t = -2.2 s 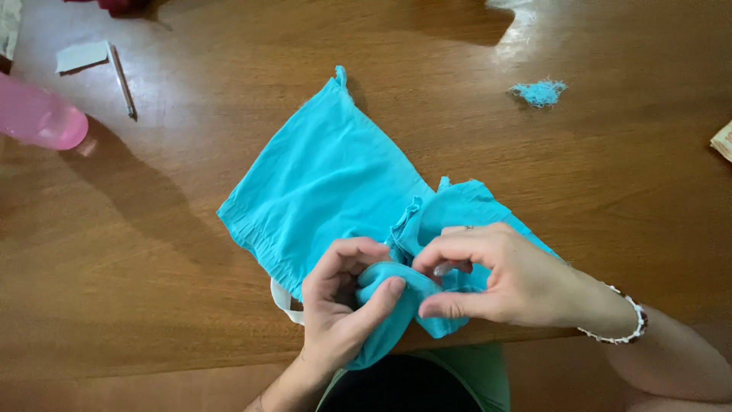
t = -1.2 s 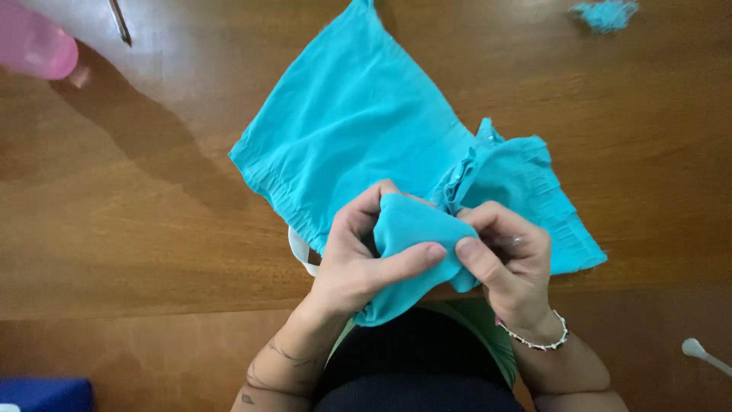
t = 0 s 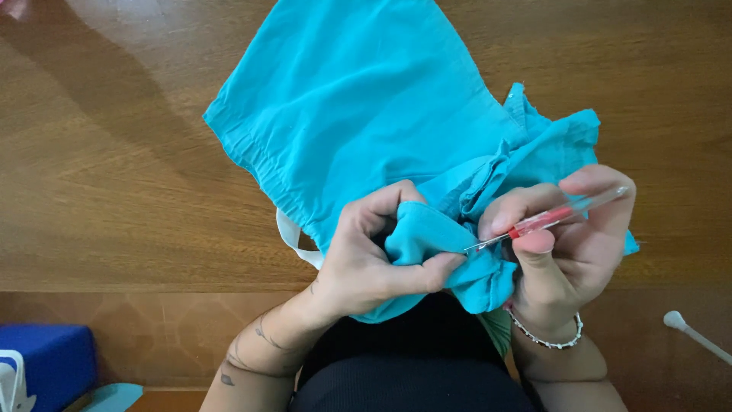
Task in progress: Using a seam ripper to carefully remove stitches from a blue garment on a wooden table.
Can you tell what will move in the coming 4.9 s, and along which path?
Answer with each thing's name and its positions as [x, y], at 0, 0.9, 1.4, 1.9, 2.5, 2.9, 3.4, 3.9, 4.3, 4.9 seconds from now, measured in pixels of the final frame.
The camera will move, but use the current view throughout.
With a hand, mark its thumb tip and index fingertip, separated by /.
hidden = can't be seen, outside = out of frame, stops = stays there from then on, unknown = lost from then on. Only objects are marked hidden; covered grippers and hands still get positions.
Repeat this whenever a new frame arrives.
red and clear seam ripper: [543, 220] [518, 213] [505, 210] [516, 206] [545, 216] [544, 214] [521, 205] [502, 209] [503, 208] [557, 213]
left hand: [460, 264]/[423, 243] [463, 266]/[422, 248] [469, 262]/[430, 245] [471, 258]/[438, 242] [468, 255]/[436, 246] [468, 255]/[439, 246] [465, 254]/[439, 244] [465, 255]/[437, 244] [471, 254]/[438, 252] [477, 257]/[438, 250]
right hand: [525, 230]/[568, 189] [514, 225]/[528, 186] [514, 215]/[507, 193] [526, 203]/[521, 191] [528, 231]/[548, 201] [531, 228]/[546, 197] [518, 216]/[516, 187] [511, 218]/[502, 196] [517, 209]/[499, 194] [552, 226]/[549, 202]

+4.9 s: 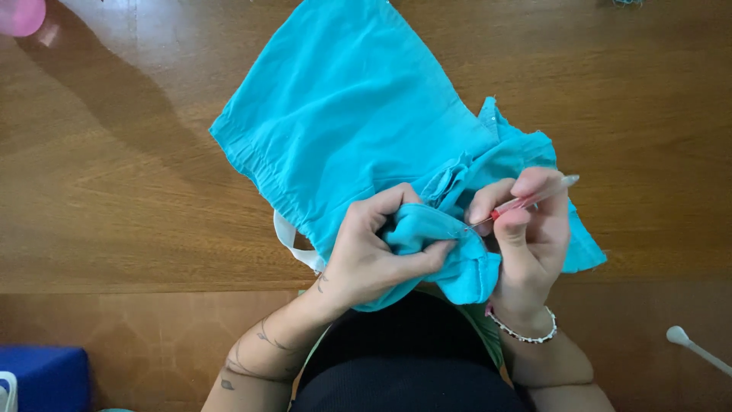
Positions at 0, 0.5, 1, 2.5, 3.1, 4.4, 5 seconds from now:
red and clear seam ripper: [520, 203] [518, 209] [512, 208] [514, 205] [510, 205] [497, 197] [486, 198]
right hand: [515, 212]/[515, 194] [501, 220]/[513, 201] [494, 218]/[507, 199] [502, 218]/[507, 196] [497, 214]/[502, 196] [488, 207]/[489, 193] [490, 205]/[478, 194]

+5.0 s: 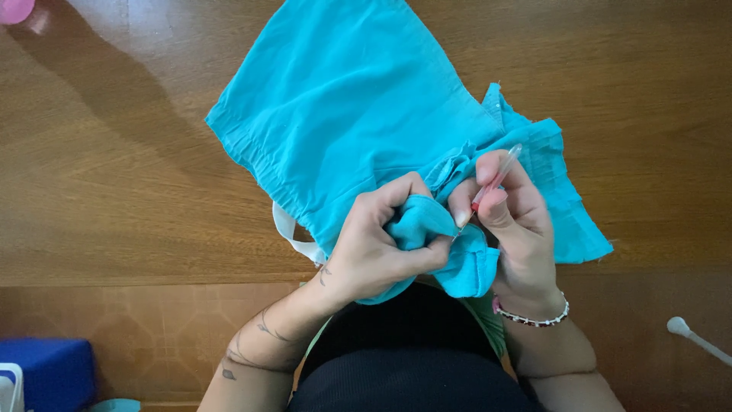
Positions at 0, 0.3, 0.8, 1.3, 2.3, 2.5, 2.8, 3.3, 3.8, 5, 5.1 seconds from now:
red and clear seam ripper: [489, 188] [488, 191] [513, 183] [524, 196] [488, 235] [480, 252] [508, 207] [503, 213] [515, 216] [522, 227] [524, 229]
left hand: [447, 240]/[425, 231] [450, 238]/[426, 229] [461, 235]/[426, 226] [445, 221]/[430, 202] [416, 207]/[443, 211] [419, 198]/[471, 183] [420, 210]/[395, 138] [405, 189]/[414, 159] [395, 234]/[409, 237] [432, 233]/[418, 223] [433, 235]/[427, 222]
right hand: [493, 195]/[480, 184] [495, 198]/[483, 185] [538, 167]/[510, 169] [532, 201]/[514, 191] [468, 255]/[475, 233] [464, 275]/[474, 252] [496, 221]/[506, 201] [487, 219]/[498, 206] [498, 222]/[509, 209] [511, 235]/[523, 219] [518, 237]/[523, 221]

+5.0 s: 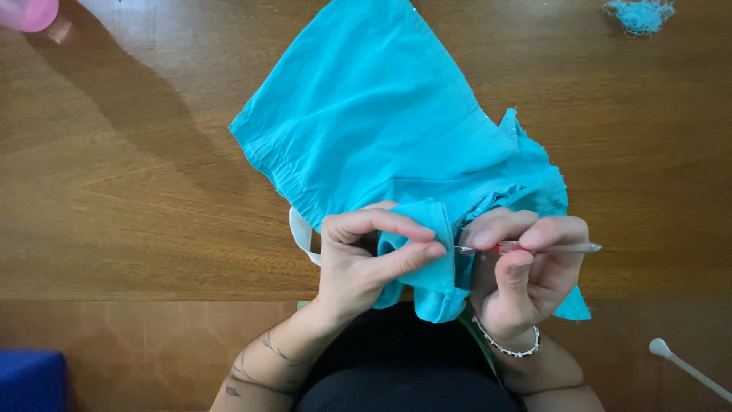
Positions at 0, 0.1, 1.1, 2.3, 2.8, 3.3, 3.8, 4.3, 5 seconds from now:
red and clear seam ripper: [527, 247] [529, 249] [521, 247] [523, 254] [515, 254] [513, 241] [498, 226] [491, 221] [499, 216]
left hand: [439, 251]/[426, 241] [440, 253]/[434, 240] [449, 259]/[440, 214] [448, 260]/[436, 205] [448, 261]/[436, 208] [450, 260]/[438, 208] [450, 259]/[439, 207] [452, 254]/[444, 208] [454, 254]/[447, 209]
right hand: [517, 255]/[527, 240] [524, 257]/[527, 242] [503, 248]/[530, 239] [515, 260]/[533, 249] [495, 254]/[518, 246] [498, 244]/[514, 233] [497, 235]/[502, 218] [506, 216]/[498, 213] [512, 217]/[509, 208]

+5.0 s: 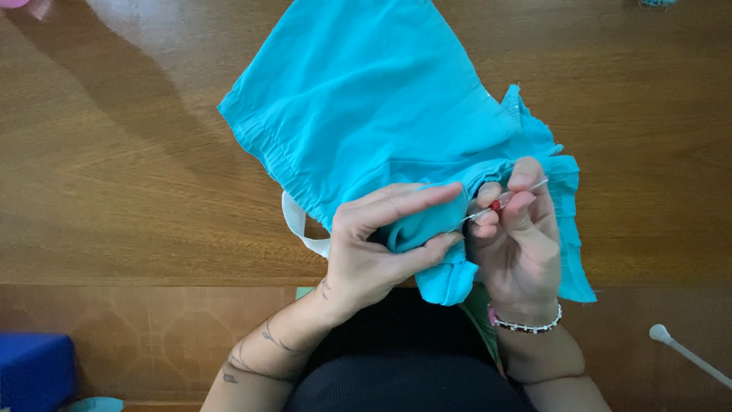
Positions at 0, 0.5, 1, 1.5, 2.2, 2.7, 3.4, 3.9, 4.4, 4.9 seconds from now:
turquoise shorts: [396, 142] [396, 144] [399, 143] [403, 145] [402, 144] [404, 143] [404, 145] [411, 139] [409, 140] [438, 139]
red and clear seam ripper: [506, 199] [511, 206] [567, 216] [537, 229] [533, 224] [515, 208] [556, 200] [521, 249] [517, 247] hidden
left hand: [457, 240]/[451, 192] [459, 243]/[453, 192] [460, 248]/[454, 193] [459, 250]/[457, 198] [461, 248]/[456, 197] [461, 250]/[457, 198] [463, 247]/[459, 198] [460, 231]/[466, 213] [459, 229]/[446, 186] [457, 232]/[428, 155]
right hand: [520, 200]/[516, 191] [505, 218]/[530, 203] [567, 219]/[592, 201] [521, 231]/[560, 219] [516, 229]/[552, 214] [514, 214]/[526, 195] [559, 206]/[554, 196] [472, 217]/[478, 218] [485, 233]/[478, 233] [704, 10]/[689, 25]

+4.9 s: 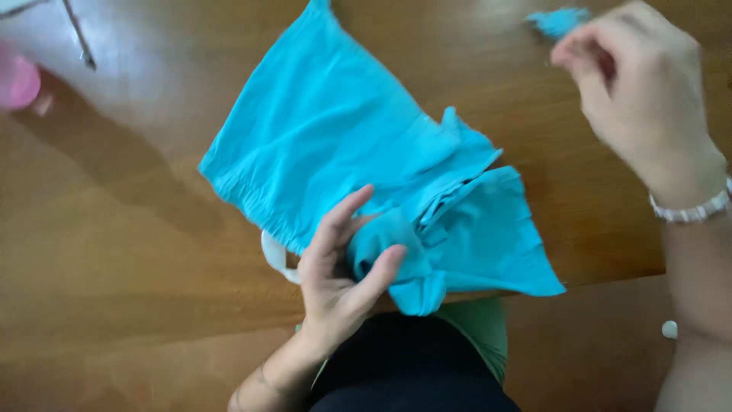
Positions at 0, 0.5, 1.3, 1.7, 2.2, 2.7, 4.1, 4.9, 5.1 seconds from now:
turquoise shorts: [372, 177] [386, 182] [384, 174] [394, 135] [382, 133] [383, 127] [381, 128] [382, 124] [380, 130]
red and clear seam ripper: hidden hidden [530, 107] [472, 144] [472, 154] [498, 126] [495, 133] [472, 135] [478, 135]
left hand: [402, 252]/[367, 191] [396, 254]/[391, 242] [387, 178]/[365, 168] [437, 154]/[436, 142] [427, 164]/[427, 143] [435, 173]/[439, 145] [438, 175]/[444, 128] [439, 176]/[447, 128] [438, 178]/[444, 134]
right hand: [569, 46]/[563, 58] [574, 19]/[571, 20] [516, 105]/[491, 120] [485, 123]/[461, 153] [450, 170]/[462, 164] [483, 140]/[498, 124] [471, 146]/[490, 131] [467, 143]/[469, 133] [477, 141]/[469, 138]

